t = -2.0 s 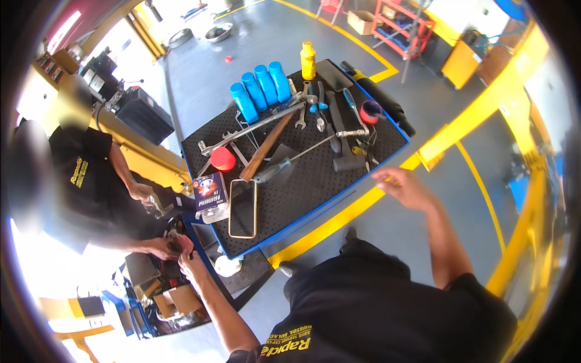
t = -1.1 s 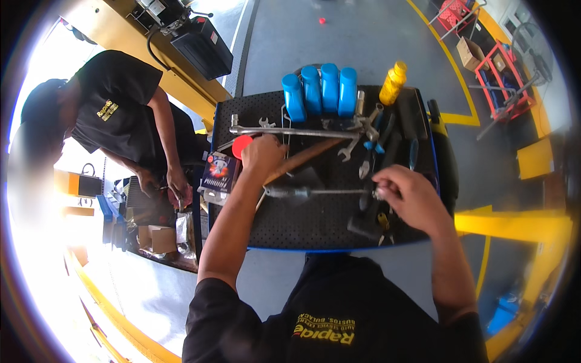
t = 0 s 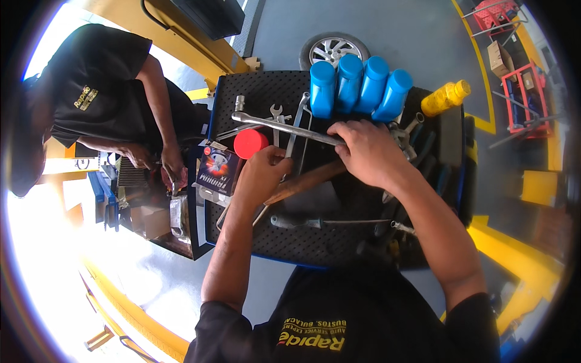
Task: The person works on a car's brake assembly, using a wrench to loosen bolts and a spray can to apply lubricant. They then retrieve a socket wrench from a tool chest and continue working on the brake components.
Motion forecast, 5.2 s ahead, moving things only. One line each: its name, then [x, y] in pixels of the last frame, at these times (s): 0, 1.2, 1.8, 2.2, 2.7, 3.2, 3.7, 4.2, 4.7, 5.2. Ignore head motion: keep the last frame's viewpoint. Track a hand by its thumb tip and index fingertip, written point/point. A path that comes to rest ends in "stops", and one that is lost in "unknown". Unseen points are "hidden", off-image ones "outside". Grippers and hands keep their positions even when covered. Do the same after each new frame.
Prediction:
silver combination wrench: [276, 130] [272, 138] [264, 135] [266, 148] [301, 179] [405, 220] [448, 209] [389, 217] [395, 246] [479, 234]
long chrome socket bar: [298, 131] [329, 147] stops
offset ring wrench: [296, 127] [301, 146] [301, 146] [301, 146] [301, 146] [301, 146] [301, 146] [301, 146] hidden hidden
left hand: [286, 161]/[281, 155] [274, 166]/[262, 163] [272, 161]/[258, 163] [255, 171]/[257, 181] [288, 231]/[288, 229] [377, 263]/[378, 256] [364, 239]/[365, 228] [342, 252]/[348, 242] [410, 252]/[416, 248] [488, 235]/[488, 227]
right hand: [342, 146]/[337, 133] [485, 175]/[483, 162] [485, 217]/[485, 204] [485, 218]/[485, 205] [429, 237]/[427, 220] [397, 246]/[393, 240] [443, 236]/[437, 229] [413, 239]/[405, 234] [498, 263]/[494, 251] [537, 173]/[530, 164]

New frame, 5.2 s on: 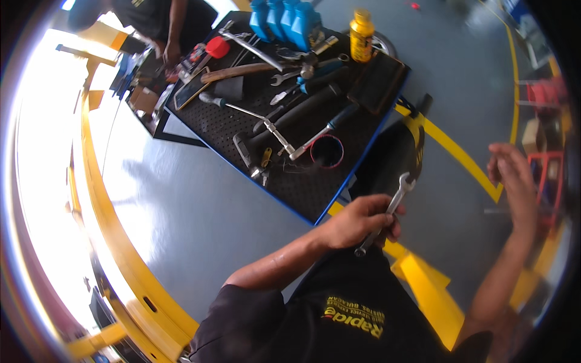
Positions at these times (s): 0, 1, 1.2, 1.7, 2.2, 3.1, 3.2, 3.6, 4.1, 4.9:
silver combination wrench: [386, 214] [461, 91] [463, 120] [455, 65] [444, 36] [462, 49] [458, 44] [440, 27] [444, 37] [398, 61]
blue drawer of sockets: hidden [375, 7] [375, 7] [334, 2] outside outside stops
blue drawer of wrenches: hidden [319, 61] [319, 61] [319, 61] [321, 56] [324, 45] [334, 44] [351, 33] [355, 32] [342, 30]
left hand: [391, 212]/[400, 207] [469, 88]/[455, 84] [468, 113]/[455, 111] [462, 59]/[449, 66] [447, 29]/[438, 38] [463, 40]/[454, 52] [457, 35]/[449, 47] [440, 18]/[434, 31] [442, 29]/[434, 38] [398, 55]/[391, 62]
right hand: [500, 159]/[492, 149] [435, 41]/[430, 45] [390, 48]/[385, 56] [350, 58]/[354, 64] [368, 39]/[367, 51] [357, 49]/[361, 54] [366, 39]/[368, 44] [383, 16]/[382, 22] [385, 15]/[385, 22] [381, 24]/[382, 28]

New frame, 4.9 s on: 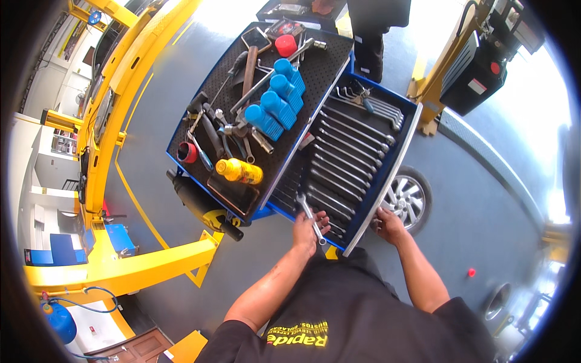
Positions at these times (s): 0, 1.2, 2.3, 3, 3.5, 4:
blue drawer of wrenches: [350, 163] [313, 144] hidden hidden hidden hidden
left hand: [314, 218]/[311, 211] [317, 240]/[327, 235] [467, 341]/[477, 331] unknown
right hand: [379, 209]/[373, 210] [356, 205]/[360, 201] outside outside outside outside

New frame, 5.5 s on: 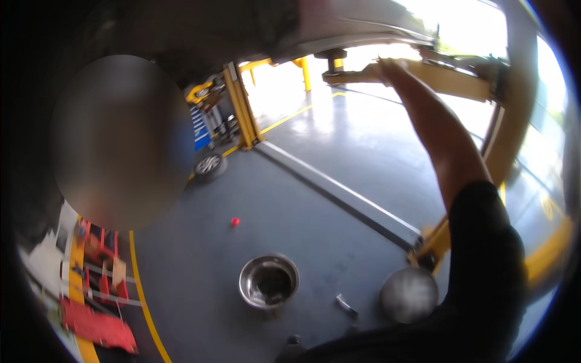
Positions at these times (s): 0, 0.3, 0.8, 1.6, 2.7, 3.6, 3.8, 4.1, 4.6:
bunch of silver wrenches: hidden [358, 77] [197, 347] hidden hidden hidden hidden hidden hidden
right hand: [373, 71]/[380, 65] [386, 86]/[390, 80] [206, 350]/[207, 353] unknown

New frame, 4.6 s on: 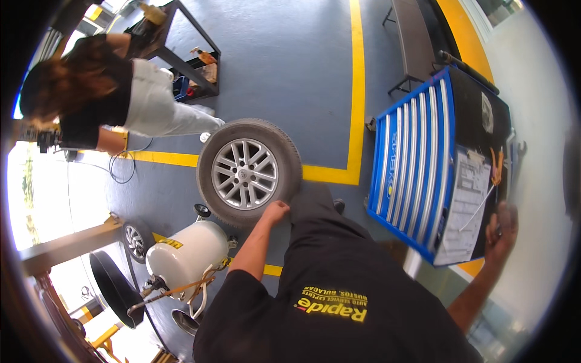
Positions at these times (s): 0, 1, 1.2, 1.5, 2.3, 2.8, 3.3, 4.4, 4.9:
bunch of silver wrenches: [509, 177] [478, 94] [478, 94] [478, 94] [478, 94] hidden hidden hidden hidden
small silver combination wrench: hidden hidden hidden hidden [395, 51] outside [164, 18] [123, 38] [156, 15]
silver socket-end wrench: hidden hidden hidden hidden [387, 42] outside [163, 14] hidden [165, 7]
dirty red and brown rag: hidden hidden hidden hidden hidden [107, 63] [106, 71] [111, 19] [132, 2]
left hand: [290, 208]/[285, 209] [312, 161]/[313, 157] [315, 153]/[315, 154] [307, 153]/[308, 152] [275, 137]/[281, 131] [129, 72]/[131, 76] [115, 74]/[115, 77] [125, 29]/[130, 28] [141, 8]/[148, 5]
right hand: [507, 214]/[507, 203] [492, 122]/[486, 120] [494, 131]/[489, 127] [491, 143]/[487, 138] [404, 58]/[403, 60] outside [169, 8]/[172, 10] [124, 38]/[124, 39] [152, 22]/[151, 29]

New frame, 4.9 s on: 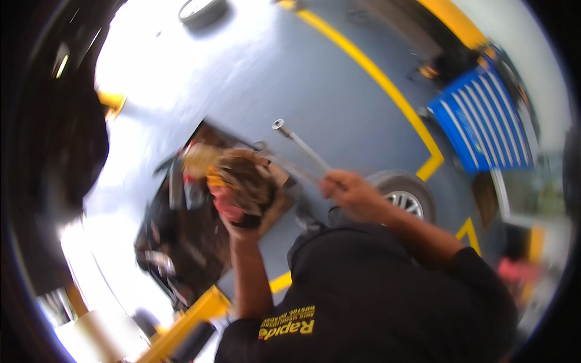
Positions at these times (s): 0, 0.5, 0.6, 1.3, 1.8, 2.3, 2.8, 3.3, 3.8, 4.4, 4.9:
small silver combination wrench: [295, 171] [453, 117] [468, 126] [478, 95] [477, 88] [473, 77] [470, 89] [476, 102] [476, 108] [473, 101] [470, 104]
silver socket-end wrench: [306, 148] [469, 118] [479, 113] [496, 107] [503, 149] [491, 166] [481, 182] [461, 211] hidden hidden hidden
dirty red and brown rag: [241, 186] [481, 130] [492, 140] [490, 74] [494, 93] [497, 89] [493, 91] [495, 98] [495, 101] [492, 96] [485, 95]
blue drawer of wrenches: [499, 123] [499, 123] [499, 123] [499, 123] [499, 123] [496, 109] [502, 108] [501, 115] stops
left hand: [231, 180]/[234, 166] [445, 106]/[445, 121] [462, 124]/[456, 133] [471, 73]/[469, 79] [476, 94]/[476, 96] [477, 87]/[479, 89] [476, 97]/[474, 102] [473, 101]/[477, 104] [479, 111]/[477, 115] [470, 96]/[476, 100] [469, 103]/[463, 99]
right hand: [322, 185]/[325, 194] [463, 132]/[452, 130] [474, 127]/[461, 125] [489, 102]/[482, 99] [505, 151]/[500, 154] [494, 171]/[489, 173] [482, 186]/[479, 190] [458, 216]/[455, 217] [461, 213]/[456, 214] [458, 219]/[456, 216] [464, 211]/[462, 212]

